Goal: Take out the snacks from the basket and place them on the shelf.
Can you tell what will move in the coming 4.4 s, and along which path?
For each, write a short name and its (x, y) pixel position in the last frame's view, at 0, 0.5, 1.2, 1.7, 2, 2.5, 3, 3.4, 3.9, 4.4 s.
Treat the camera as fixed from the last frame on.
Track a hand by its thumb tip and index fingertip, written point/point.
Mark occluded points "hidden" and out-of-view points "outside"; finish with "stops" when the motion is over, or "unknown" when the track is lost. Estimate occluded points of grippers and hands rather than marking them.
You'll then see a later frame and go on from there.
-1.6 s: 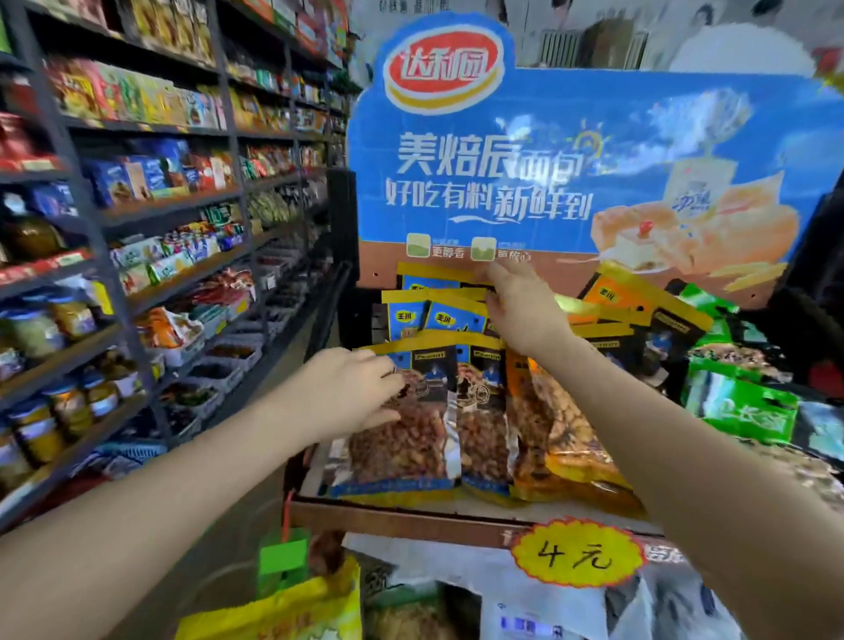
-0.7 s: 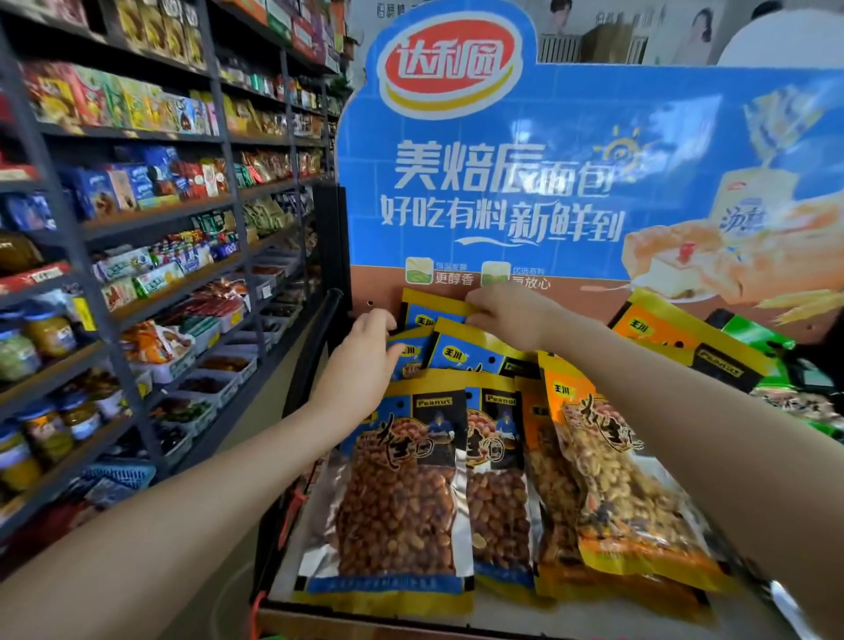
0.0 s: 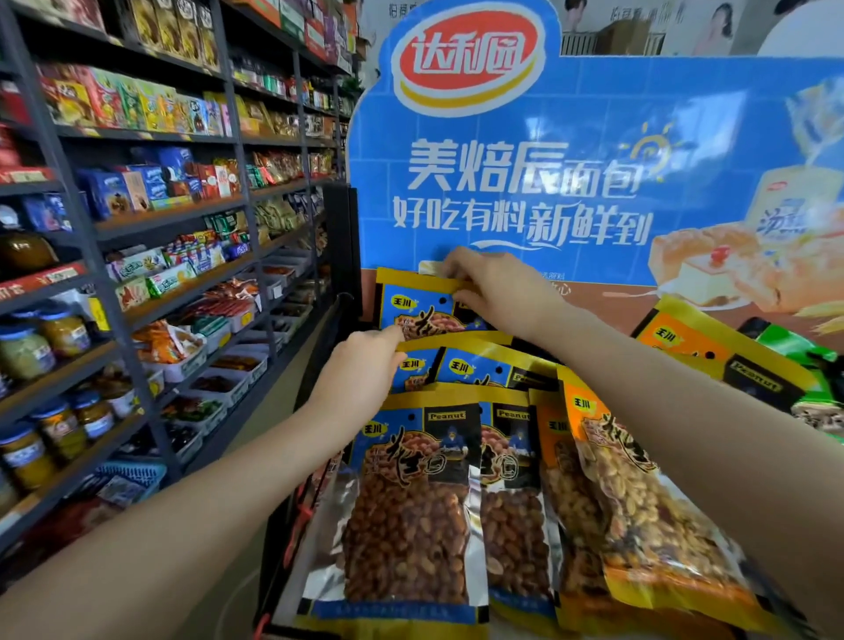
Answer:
blue peanut bag: (409, 512) (409, 512) (401, 513) (430, 499) (438, 505) (436, 503) (420, 464) (427, 477) (428, 491) (432, 484)
blue peanut bag: (514, 501) (514, 501) (506, 460) (515, 466) (520, 501) hidden hidden hidden hidden hidden
blue peanut bag: (417, 366) (421, 356) (437, 372) (454, 362) (454, 362) (433, 366) (434, 363) stops
blue peanut bag: (494, 368) (475, 367) (442, 324) (429, 312) (421, 328) (407, 332) (422, 326) (414, 341) (427, 319) (416, 325)
blue peanut bag: (429, 306) (434, 300) (387, 311) (387, 311) (387, 311) (387, 311) (387, 311) (387, 311) (414, 290) (430, 294)
left hand: (404, 346)/(396, 342) (401, 337)/(398, 314) (398, 421)/(402, 401) (443, 444)/(448, 388) (448, 576)/(462, 432) (459, 577)/(449, 430) (445, 530)/(447, 409) (451, 545)/(450, 419) (456, 552)/(454, 423) (448, 545)/(451, 428)
right hand: (458, 290)/(449, 272) (514, 375)/(514, 354) (457, 345)/(474, 333) (442, 321)/(454, 324) (429, 330)/(430, 321) (410, 364)/(432, 356) (422, 305)/(428, 311) (418, 321)/(416, 334) (447, 273)/(428, 262) (437, 310)/(410, 291)

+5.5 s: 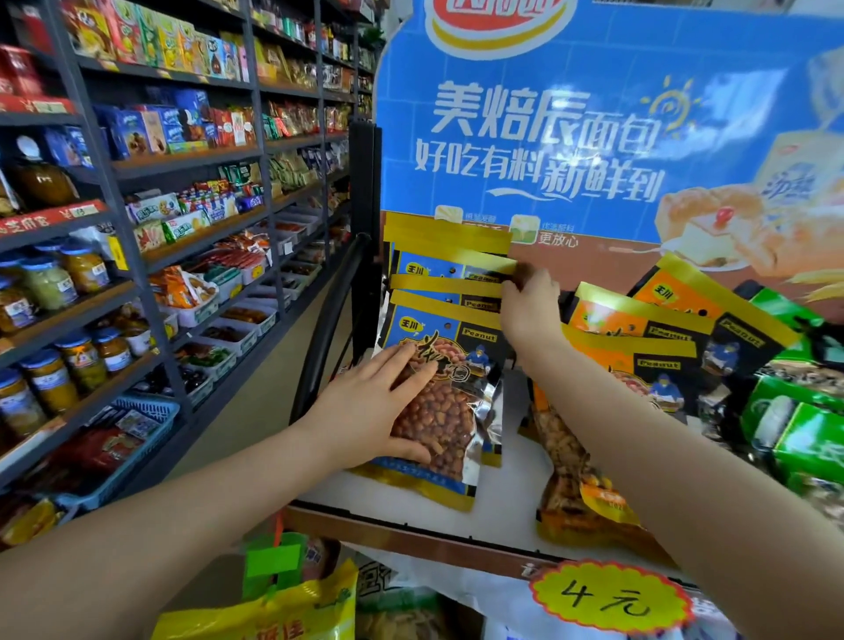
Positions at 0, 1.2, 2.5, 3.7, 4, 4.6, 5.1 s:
orange peanut bag: (561, 459) (547, 444) hidden hidden hidden hidden hidden
orange peanut bag: (626, 429) (626, 429) (640, 459) (630, 436) (612, 426) (619, 438) (613, 412)
blue peanut bag: (433, 396) (417, 403) stops
orange peanut bag: (636, 319) (617, 318) (695, 325) (695, 325) (695, 325) (615, 303) (614, 292)
orange peanut bag: (712, 310) (712, 310) (651, 297) (623, 271) (597, 254) (610, 251) (610, 251)
left hand: (434, 455)/(436, 355) (535, 395)/(521, 389) (624, 457)/(563, 372) (607, 432)/(563, 354) (591, 420)/(546, 351) (629, 489)/(548, 351) (626, 463)/(540, 350)
right hand: (511, 281)/(518, 274) (613, 348)/(605, 333) (689, 299)/(689, 297) (623, 236)/(577, 239) (637, 215)/(603, 195) (639, 292)/(625, 287) (639, 286)/(605, 261)

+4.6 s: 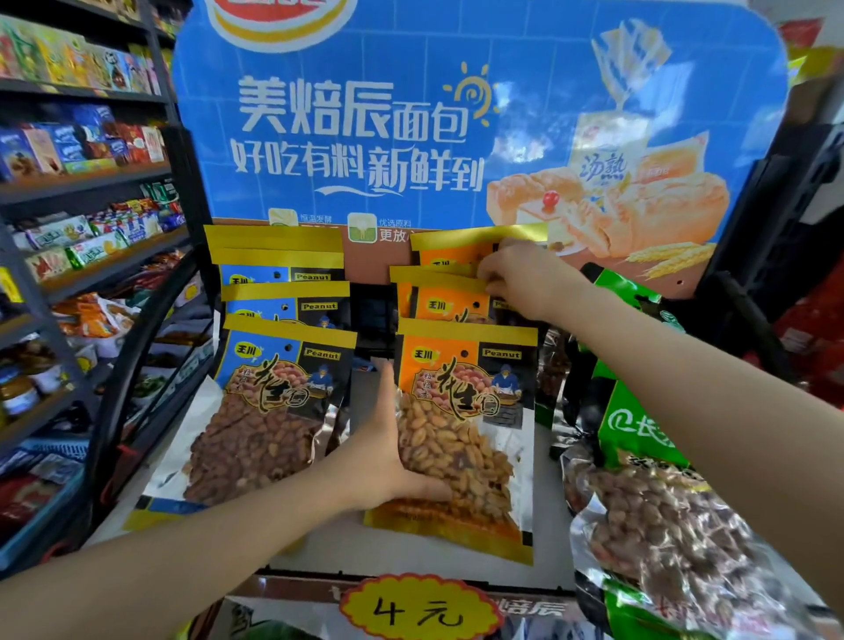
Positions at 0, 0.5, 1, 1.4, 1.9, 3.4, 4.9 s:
orange peanut bag: (459, 435) (464, 408) (471, 409) (501, 419) stops
orange peanut bag: (448, 296) (451, 284) (484, 295) stops
green and black peanut bag: (673, 521) (673, 521) (673, 521) (673, 524) (665, 515) (584, 489) (649, 492)
green and black peanut bag: hidden hidden (642, 375) (642, 375) hidden (645, 353) (667, 350)
green and black peanut bag: hidden (621, 323) (637, 334) (624, 333) (634, 328) (651, 287) (670, 293)
left hand: (462, 488)/(391, 351) (469, 460)/(392, 350) (479, 434)/(426, 317) (654, 504)/(577, 457) (649, 471)/(609, 424) (520, 411)/(533, 405) (622, 322)/(609, 298)
right hand: (487, 282)/(479, 278) (483, 276)/(452, 253) (601, 294)/(595, 294) (645, 334)/(641, 304) (615, 303)/(632, 311) (681, 314)/(674, 304) (673, 262)/(650, 261)

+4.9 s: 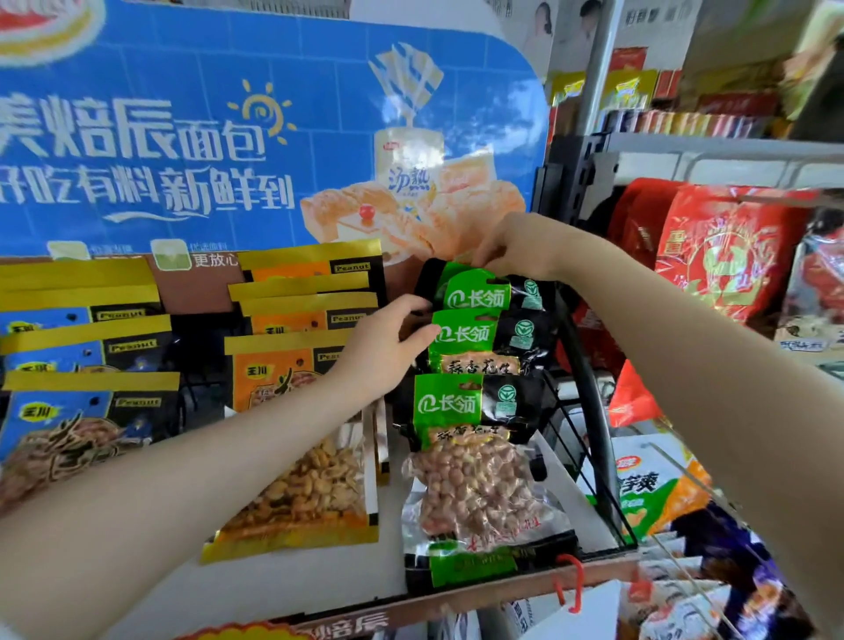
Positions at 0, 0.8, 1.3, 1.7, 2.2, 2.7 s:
green and black peanut bag: (485, 343) (463, 342) (470, 341) (480, 340) stops
green and black peanut bag: (488, 290) (466, 288) stops
left hand: (440, 323)/(433, 301) (411, 278)/(403, 309) (406, 332)/(403, 343) (413, 319)/(411, 322) (406, 270)/(408, 272) (422, 293)/(407, 303)
right hand: (484, 262)/(470, 263) (464, 241)/(452, 249) (455, 255)/(452, 248) (462, 272)/(458, 264) (477, 256)/(469, 257) (468, 200)/(461, 213)

